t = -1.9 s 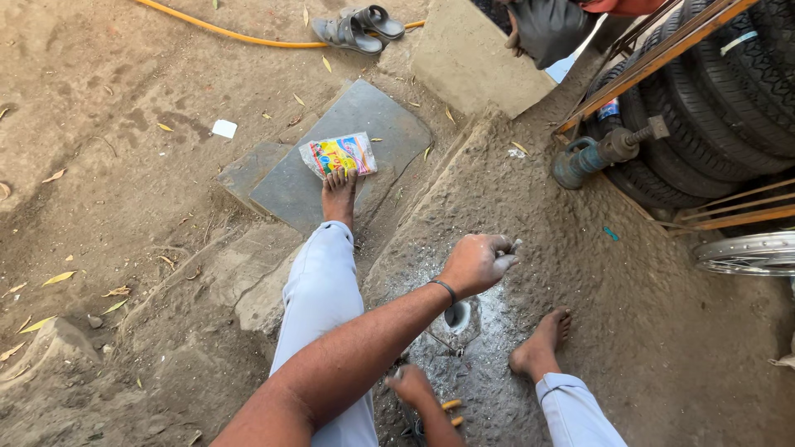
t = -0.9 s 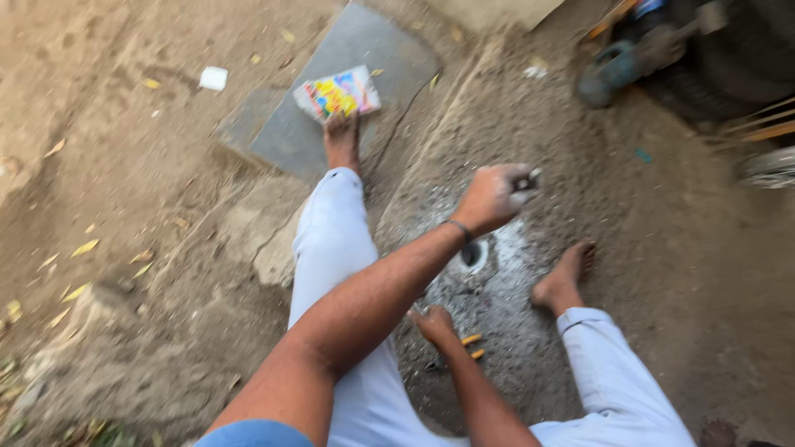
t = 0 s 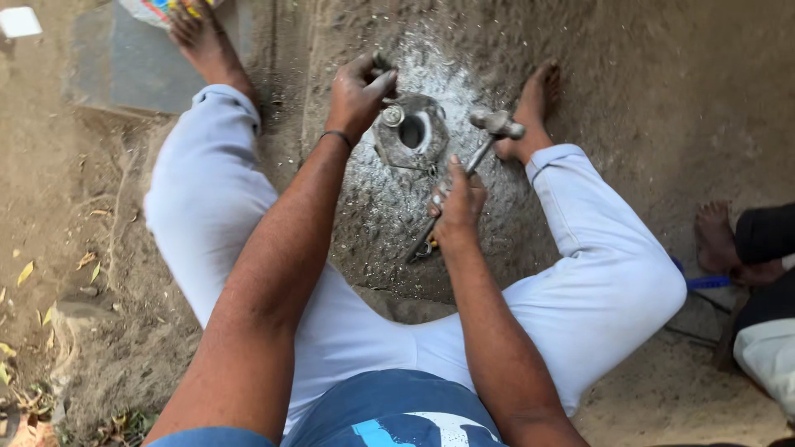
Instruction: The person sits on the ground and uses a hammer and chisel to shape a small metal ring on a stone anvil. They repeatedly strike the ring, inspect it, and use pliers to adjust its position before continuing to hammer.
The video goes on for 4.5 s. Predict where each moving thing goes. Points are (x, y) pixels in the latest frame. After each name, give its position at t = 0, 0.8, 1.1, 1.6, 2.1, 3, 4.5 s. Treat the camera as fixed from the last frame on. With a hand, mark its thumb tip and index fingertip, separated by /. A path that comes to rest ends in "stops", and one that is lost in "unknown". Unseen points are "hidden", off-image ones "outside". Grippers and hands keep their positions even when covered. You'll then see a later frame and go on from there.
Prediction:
ball-peen hammer: (470, 168) (450, 181) (452, 178) (444, 175) (438, 144) (431, 144) (421, 141)
short metal chisel: (379, 66) (388, 102) (392, 97) (386, 97) hidden hidden hidden
left hand: (396, 75)/(396, 72) (395, 109)/(397, 102) (401, 102)/(407, 98) (393, 103)/(398, 99) (401, 109)/(403, 102) (391, 100)/(395, 96) (398, 103)/(398, 101)
right hand: (456, 159)/(458, 180) (431, 174)/(438, 191) (432, 174)/(439, 190) (423, 175)/(430, 190) (436, 146)/(425, 162) (426, 139)/(418, 162) (414, 136)/(413, 161)

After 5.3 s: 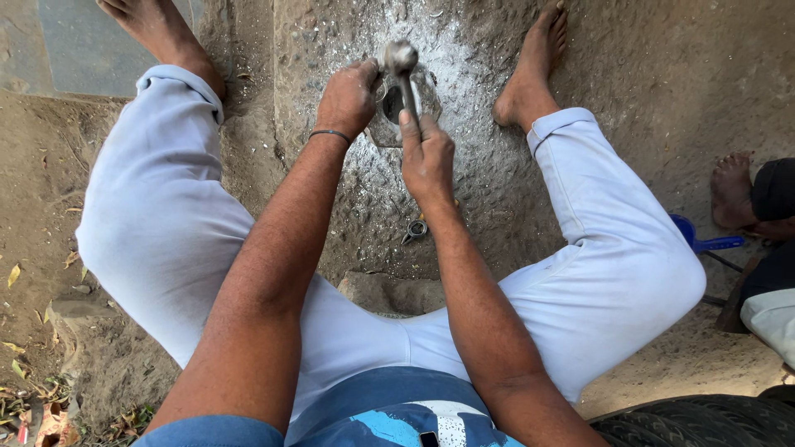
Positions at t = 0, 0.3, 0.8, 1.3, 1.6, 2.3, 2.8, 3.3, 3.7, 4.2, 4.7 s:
ball-peen hammer: (411, 117) (428, 103) (418, 119) (424, 118) (419, 120) (428, 109) (412, 121) (426, 113) (413, 122) (415, 122) (445, 104)
right hand: (407, 114)/(403, 138) (427, 108)/(418, 130) (410, 118)/(410, 141) (416, 116)/(410, 143) (413, 118)/(406, 144) (426, 110)/(415, 129) (403, 122)/(402, 141) (417, 112)/(412, 137) (403, 121)/(403, 138) (408, 121)/(406, 142) (434, 105)/(426, 128)

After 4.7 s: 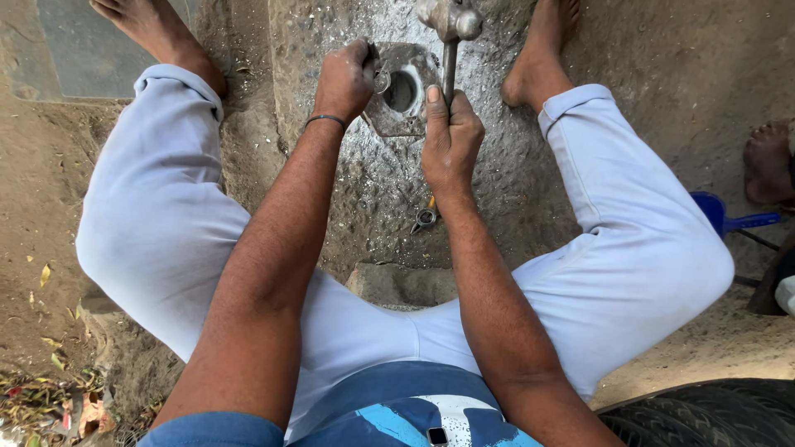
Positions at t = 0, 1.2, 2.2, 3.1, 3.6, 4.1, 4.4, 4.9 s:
ball-peen hammer: (447, 89) (444, 100) (441, 100) (439, 102) (437, 103) (433, 107) (429, 110) (403, 104)
small round metal ring: (379, 79) (373, 64) (376, 55) (380, 70) stops
short metal chisel: (371, 53) (359, 64) (364, 62) (368, 25) (368, 31) (355, 33) hidden hidden
left hand: (378, 53)/(376, 56) (378, 62)/(363, 54) (377, 61)/(372, 54) (376, 25)/(376, 19) (376, 26)/(378, 18) (351, 40)/(363, 28) (388, 86)/(367, 52) (385, 79)/(370, 60)
right hand: (435, 91)/(428, 117) (432, 99)/(425, 129) (432, 98)/(423, 128) (428, 98)/(423, 130) (426, 101)/(419, 131) (422, 105)/(419, 135) (418, 108)/(416, 137) (394, 93)/(394, 119)

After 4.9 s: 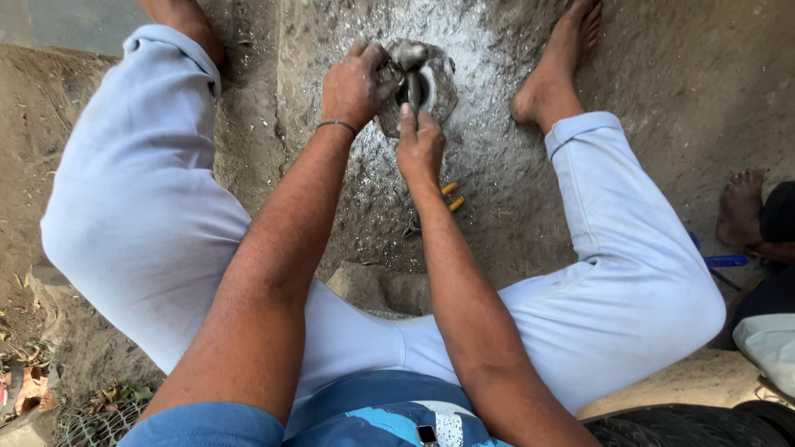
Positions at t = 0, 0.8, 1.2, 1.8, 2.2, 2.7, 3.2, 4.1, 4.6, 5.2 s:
ball-peen hammer: (414, 109) (431, 111) (425, 106) (414, 114) (422, 111) (446, 107) (431, 112) (426, 113) (419, 110) (439, 103)
left hand: (397, 80)/(384, 58) (394, 87)/(379, 65) (394, 83)/(378, 62) (393, 85)/(377, 60) (390, 78)/(377, 49) (382, 70)/(379, 47) (372, 72)/(369, 62) (383, 78)/(379, 62) stops
right hand: (406, 98)/(401, 123) (426, 99)/(416, 115) (416, 94)/(419, 121) (404, 100)/(407, 124) (417, 93)/(416, 122) (439, 95)/(427, 120) (424, 97)/(415, 127) (418, 97)/(410, 128) (414, 94)/(408, 121) (429, 94)/(419, 107)

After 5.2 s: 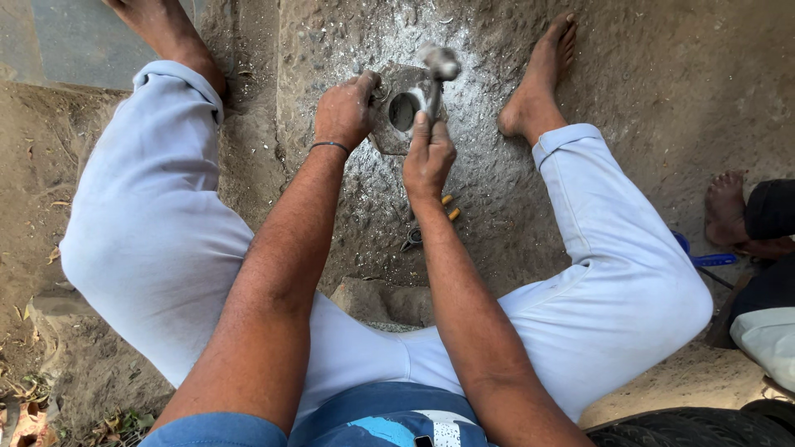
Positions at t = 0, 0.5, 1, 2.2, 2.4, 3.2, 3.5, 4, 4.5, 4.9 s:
ball-peen hammer: (431, 122) (432, 120) (415, 140) (410, 139) (408, 141) (405, 151) (404, 135) (404, 141) stops
small round metal ring: hidden hidden hidden (375, 93) hidden hidden hidden (366, 39) outside outside
left hand: (374, 98)/(375, 83) (381, 101)/(375, 85) (382, 99)/(376, 84) (360, 49)/(367, 47) (391, 56)/(390, 56) (364, 38)/(361, 30) (383, 82)/(373, 75) (376, 22)/(373, 31) outside outside
right hand: (421, 114)/(413, 126) (422, 111)/(415, 128) (405, 128)/(402, 147) (400, 129)/(395, 148) (399, 132)/(393, 149) (396, 124)/(397, 151) (395, 120)/(390, 140) (396, 123)/(391, 141) stops

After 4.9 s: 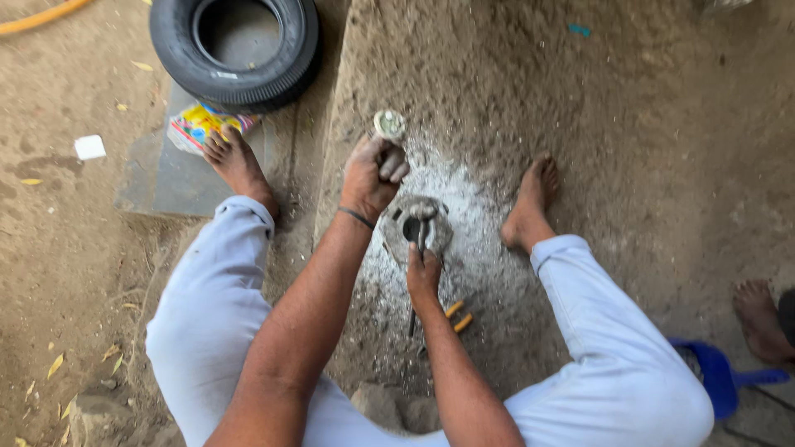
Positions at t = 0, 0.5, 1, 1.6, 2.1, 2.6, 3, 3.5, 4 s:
small round metal ring: (390, 124) (391, 125) (393, 127) (405, 145) (409, 211) (400, 213) stops
left hand: (383, 132)/(390, 137) (380, 132)/(385, 135) (382, 133)/(387, 137) (396, 144)/(400, 150) (407, 211)/(400, 212) (403, 202)/(396, 203) (409, 196)/(411, 194) stops

